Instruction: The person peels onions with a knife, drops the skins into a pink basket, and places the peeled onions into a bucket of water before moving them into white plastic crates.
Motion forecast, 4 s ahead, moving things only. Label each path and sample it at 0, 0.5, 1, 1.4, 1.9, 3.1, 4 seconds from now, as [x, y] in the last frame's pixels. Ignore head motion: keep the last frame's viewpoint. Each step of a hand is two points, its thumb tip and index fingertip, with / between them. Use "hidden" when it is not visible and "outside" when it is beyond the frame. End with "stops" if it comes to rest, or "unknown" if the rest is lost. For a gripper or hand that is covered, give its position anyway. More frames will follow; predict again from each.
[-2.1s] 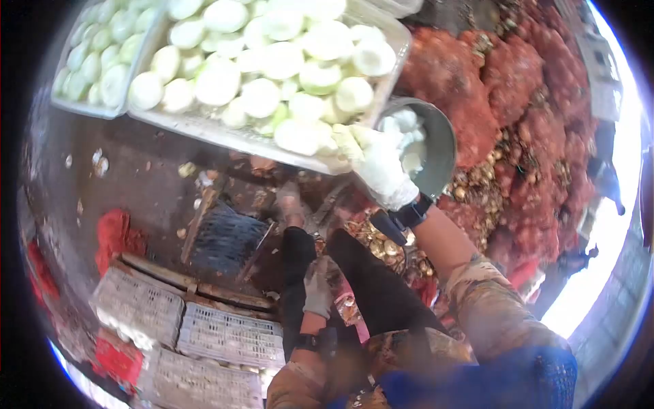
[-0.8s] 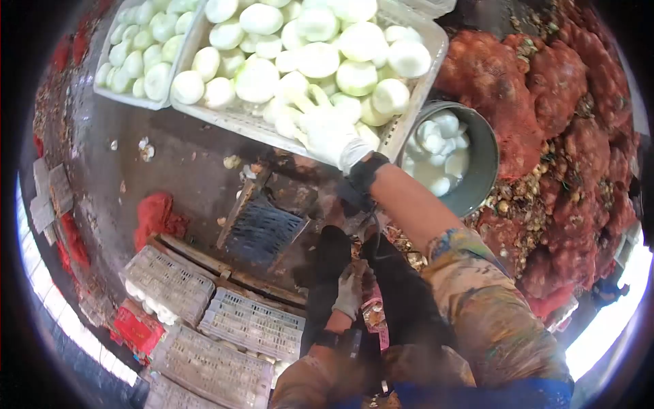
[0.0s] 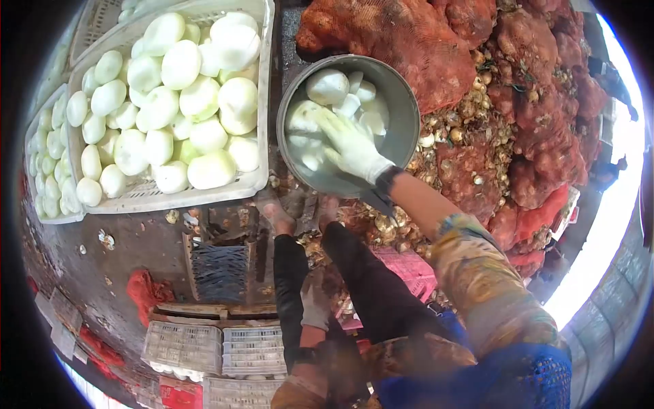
small peeled onion: hidden hidden hidden [341, 155] [356, 162] [199, 141] [208, 135]
left hand: [320, 273]/[325, 270] [327, 272]/[329, 269] [327, 269]/[332, 267] [326, 272]/[329, 267] [312, 271]/[317, 270] [285, 273]/[290, 270] [323, 280]/[325, 275]
right hand: [329, 145]/[321, 120] [333, 109]/[333, 101] [341, 163]/[333, 148] [331, 141]/[333, 142] [336, 163]/[335, 152] [150, 195]/[147, 178] [355, 131]/[344, 115]

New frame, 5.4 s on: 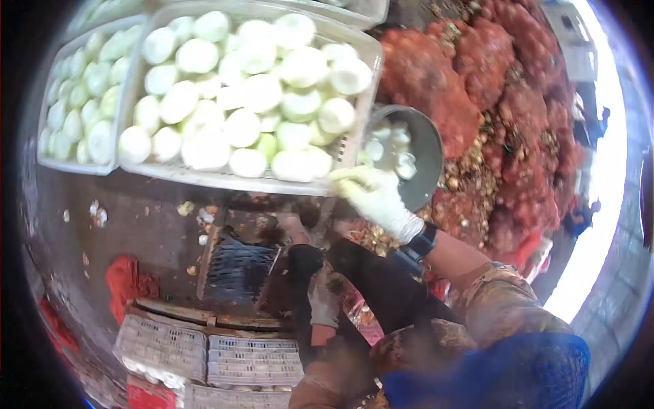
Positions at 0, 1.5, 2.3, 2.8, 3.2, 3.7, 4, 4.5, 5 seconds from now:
peeled onion with green streaks: [365, 161] [365, 161] [365, 161] [361, 163] [392, 173] [386, 152] [388, 178] stops
large peeled onion: hidden [406, 168] [216, 80] stops
left hand: [338, 279]/[335, 272] [355, 272]/[354, 271] [344, 277]/[343, 274] [350, 278]/[353, 278] [349, 277]/[352, 276] [353, 275]/[355, 275] [355, 274]/[356, 273] [358, 277]/[357, 275] [362, 268]/[362, 268]
right hand: [348, 186]/[336, 177] [409, 165]/[401, 149] [406, 155]/[399, 148] [362, 179]/[358, 157] [393, 162]/[389, 158] [384, 158]/[386, 140] [382, 184]/[385, 173] [369, 147]/[373, 140] [371, 177]/[356, 169]

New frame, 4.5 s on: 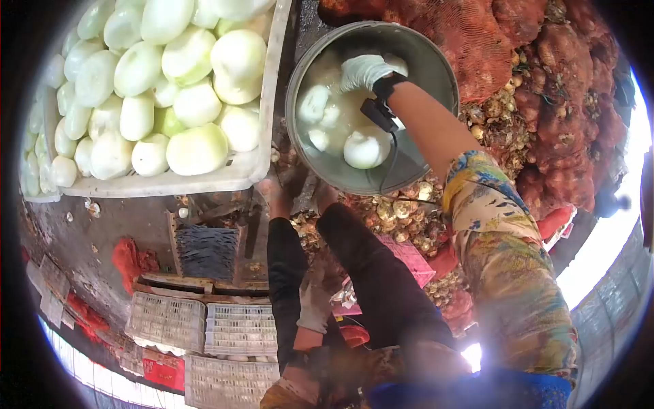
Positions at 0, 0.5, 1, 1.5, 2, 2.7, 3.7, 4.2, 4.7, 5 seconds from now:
peeled onion with green streaks: [365, 148] [365, 148] [365, 148] [365, 148] [365, 148] [365, 148] [365, 148] [340, 138] [353, 150] hidden
handful of peeled onion pieces: hidden [320, 120] [326, 136] [358, 146] [363, 44] hidden hidden hidden hidden hidden
left hand: [327, 270]/[328, 265] [327, 265]/[330, 261] [333, 264]/[332, 256] [322, 264]/[329, 260] [308, 269]/[302, 253] [315, 274]/[314, 265] [314, 262]/[321, 258] [302, 261]/[310, 256] [296, 267]/[304, 260] [299, 271]/[301, 260]
right hand: [342, 89]/[350, 78] [335, 138]/[315, 126] [326, 157]/[318, 146] [343, 115]/[335, 125] outside [386, 100]/[403, 92] [309, 107]/[311, 85] [327, 120]/[326, 82] [356, 107]/[356, 90] unknown

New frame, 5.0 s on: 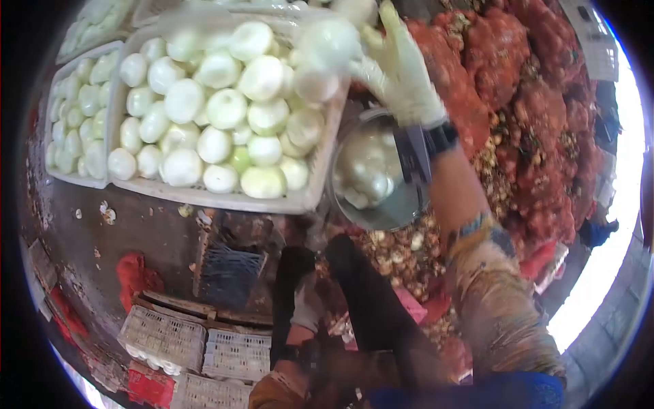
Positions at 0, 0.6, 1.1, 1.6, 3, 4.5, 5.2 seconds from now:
left hand: [322, 284]/[323, 276] [329, 286]/[333, 282] [333, 278]/[340, 273] [335, 283]/[340, 280] [324, 284]/[332, 281] [313, 285]/[320, 282] [314, 285]/[322, 282]
right hand: [353, 55]/[360, 17] [356, 174]/[364, 160] [340, 150]/[343, 151] [342, 146]/[336, 155] [357, 184]/[363, 157] [251, 209]/[259, 170] [255, 204]/[263, 180]

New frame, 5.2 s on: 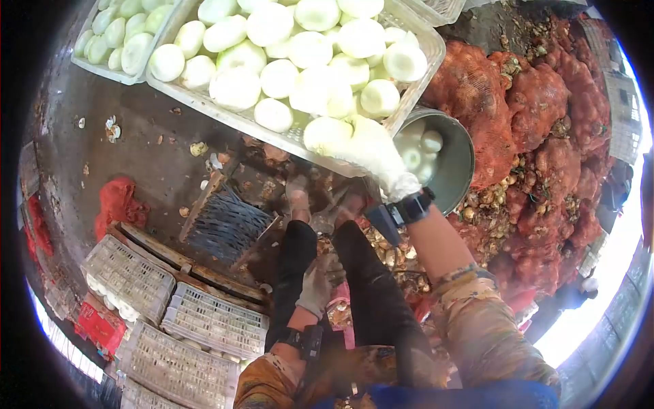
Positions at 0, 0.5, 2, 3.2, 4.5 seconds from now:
large round peeled onion: [321, 92] [310, 101] hidden [364, 128] [363, 130]
right hand: [324, 146]/[333, 128] [313, 112]/[312, 80] [319, 38]/[319, 17] [339, 138]/[342, 118] [419, 166]/[425, 158]

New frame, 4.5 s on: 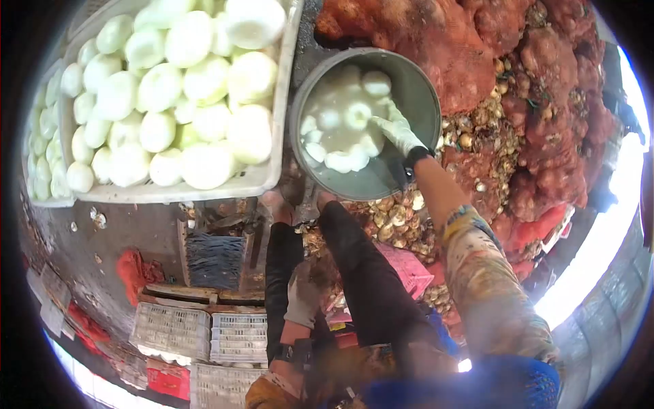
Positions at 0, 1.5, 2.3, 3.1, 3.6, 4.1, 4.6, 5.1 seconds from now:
round peeled onion: [358, 116] [168, 128] [174, 124] stops
handful of small peeled onions: hidden hidden [332, 160] [329, 158] [363, 159] hidden hidden hidden
left hand: [309, 266]/[317, 260] [309, 265]/[312, 258] [314, 264]/[319, 260] [314, 261]/[323, 261] [325, 263]/[317, 249] [320, 267]/[317, 254] [335, 274]/[328, 254] [328, 266]/[327, 251]
right hand: [372, 120]/[379, 106] [198, 168]/[175, 147] [329, 146]/[350, 152] [309, 146]/[308, 136] [369, 137]/[337, 135] [362, 83]/[355, 82] [311, 124]/[317, 118] [300, 134]/[308, 133]

